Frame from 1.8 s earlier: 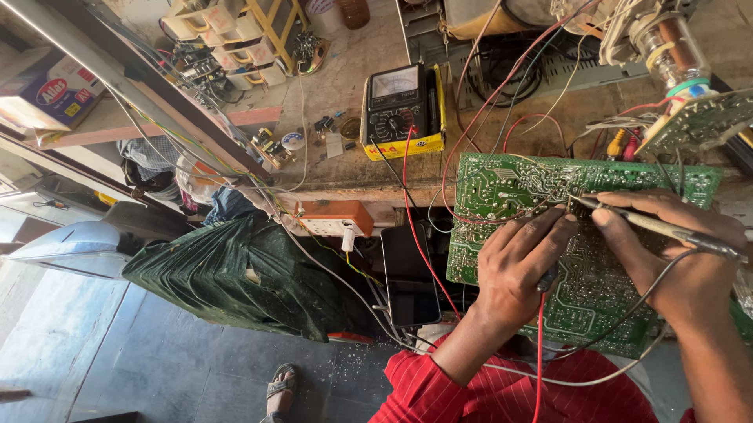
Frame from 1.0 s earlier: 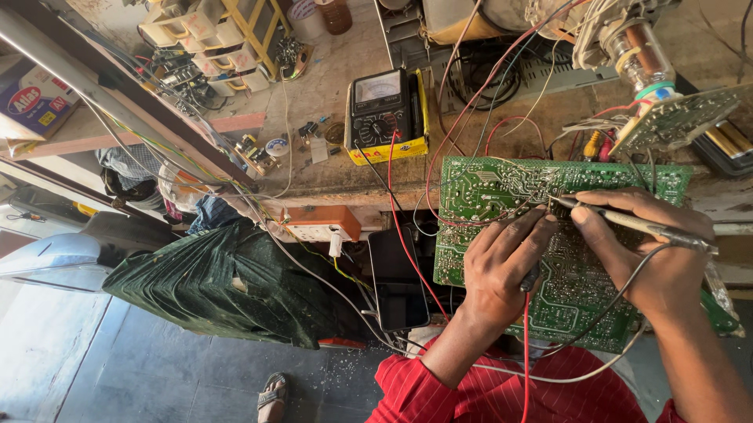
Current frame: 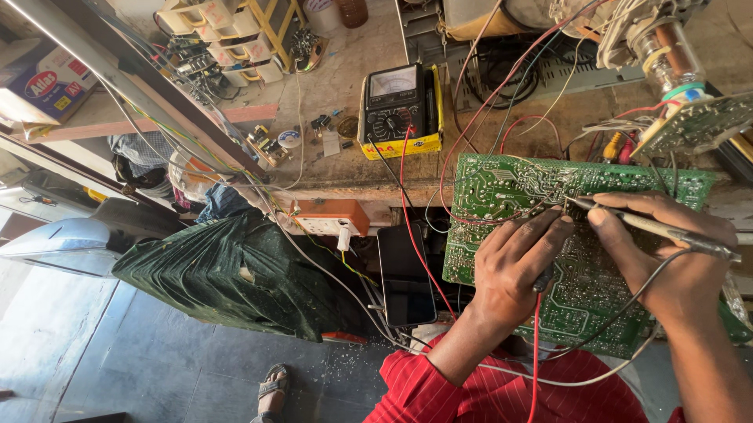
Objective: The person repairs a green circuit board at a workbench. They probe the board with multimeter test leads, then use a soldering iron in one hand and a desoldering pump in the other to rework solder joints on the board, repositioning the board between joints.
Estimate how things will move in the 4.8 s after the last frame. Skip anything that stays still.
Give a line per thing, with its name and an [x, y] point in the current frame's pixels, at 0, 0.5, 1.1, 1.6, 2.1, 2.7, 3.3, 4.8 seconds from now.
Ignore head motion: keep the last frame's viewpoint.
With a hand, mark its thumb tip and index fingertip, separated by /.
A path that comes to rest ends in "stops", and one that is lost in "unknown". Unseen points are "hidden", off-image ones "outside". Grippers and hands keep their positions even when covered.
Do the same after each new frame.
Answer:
grey soldering iron: [653, 226] [653, 227] [654, 227] [652, 227] [641, 234] [634, 236] stops
red multimeter probe: [547, 267] [547, 267] [547, 268] [546, 266] [532, 261] stops
left hand: [557, 255]/[570, 221] [555, 255]/[569, 219] [556, 255]/[570, 220] [552, 260]/[566, 219] [544, 241]/[555, 221] stops
right hand: [596, 211]/[602, 199] [595, 212]/[602, 195] [595, 212]/[604, 196] [594, 213]/[603, 201] [590, 217]/[600, 196] [584, 219]/[589, 196] stops

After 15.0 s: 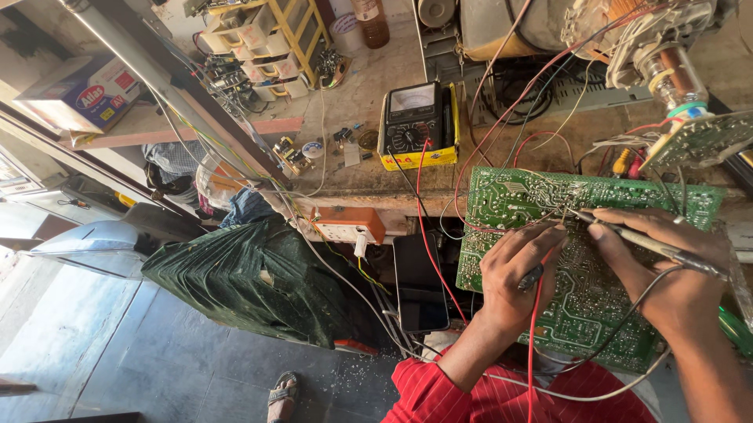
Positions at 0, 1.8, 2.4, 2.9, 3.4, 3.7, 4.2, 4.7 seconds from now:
grey soldering iron: [647, 242] [714, 318] [705, 283] [699, 312] [685, 325] [635, 333] [663, 350] [650, 303]
red multimeter probe: [540, 263] [678, 335] [656, 315] [670, 327] [663, 332] [612, 350] [519, 301] [533, 292]
right hand: [596, 230]/[603, 208] [652, 316]/[676, 302] [625, 267]/[651, 250] [665, 303]/[659, 280] [639, 336]/[653, 299] [595, 346]/[612, 312] [623, 318]/[642, 289] [617, 279]/[623, 262]

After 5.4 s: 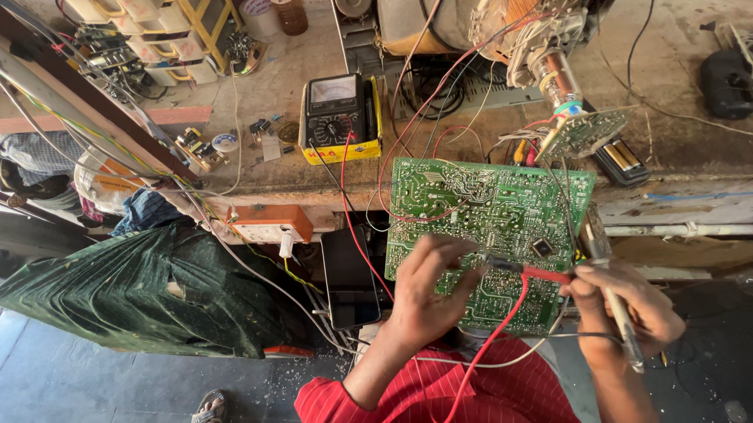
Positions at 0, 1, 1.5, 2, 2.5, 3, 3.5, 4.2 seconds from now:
grey soldering iron: [616, 305] hidden hidden hidden hidden [584, 304] [596, 335] [554, 330]
red multimeter probe: [532, 271] [432, 386] [351, 303] [366, 283] [360, 242] [282, 124] [249, 125] [410, 296]
small round flux tin: [288, 133] [288, 133] [288, 133] [288, 133] [288, 133] [269, 121] [247, 108] [456, 285]
left hand: [484, 272]/[473, 244] [460, 398]/[469, 381] [392, 323]/[349, 282] [387, 304]/[364, 270] [377, 261]/[359, 228] [286, 120]/[277, 95] [260, 106]/[238, 82] [479, 319]/[434, 266]

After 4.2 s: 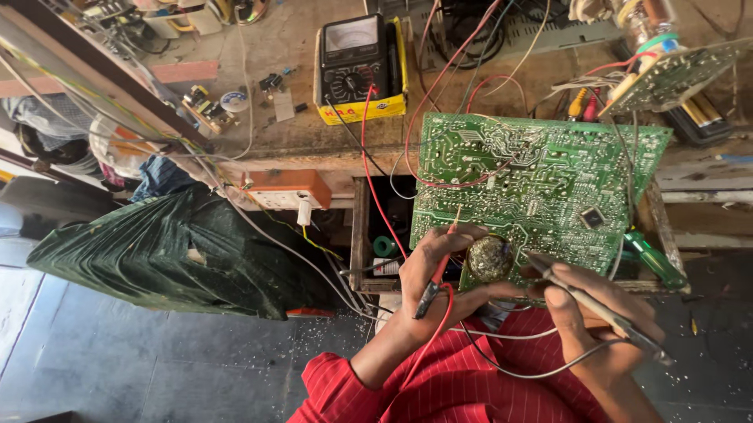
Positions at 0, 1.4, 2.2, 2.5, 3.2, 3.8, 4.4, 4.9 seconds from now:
grey soldering iron: [598, 308] [601, 296] [636, 240] [625, 209] [605, 197] [597, 200] [579, 208] [579, 210]
red multimeter probe: [439, 270] [441, 274] [298, 143] [307, 154] [321, 220] [432, 285] stops
small round flux tin: [489, 258] [490, 259] [325, 128] [327, 139] [334, 141] stops
left hand: [514, 295]/[466, 239] [510, 291]/[465, 245] [346, 132]/[313, 110] [351, 143]/[319, 126] [304, 192]/[323, 176] [455, 259]/[451, 252] stops
right hand: [557, 291]/[567, 266] [556, 285]/[558, 267] [604, 235]/[613, 225] [610, 213]/[621, 206] [585, 201]/[603, 187] [580, 204]/[593, 186] [566, 216]/[586, 196] [566, 215]/[583, 196]

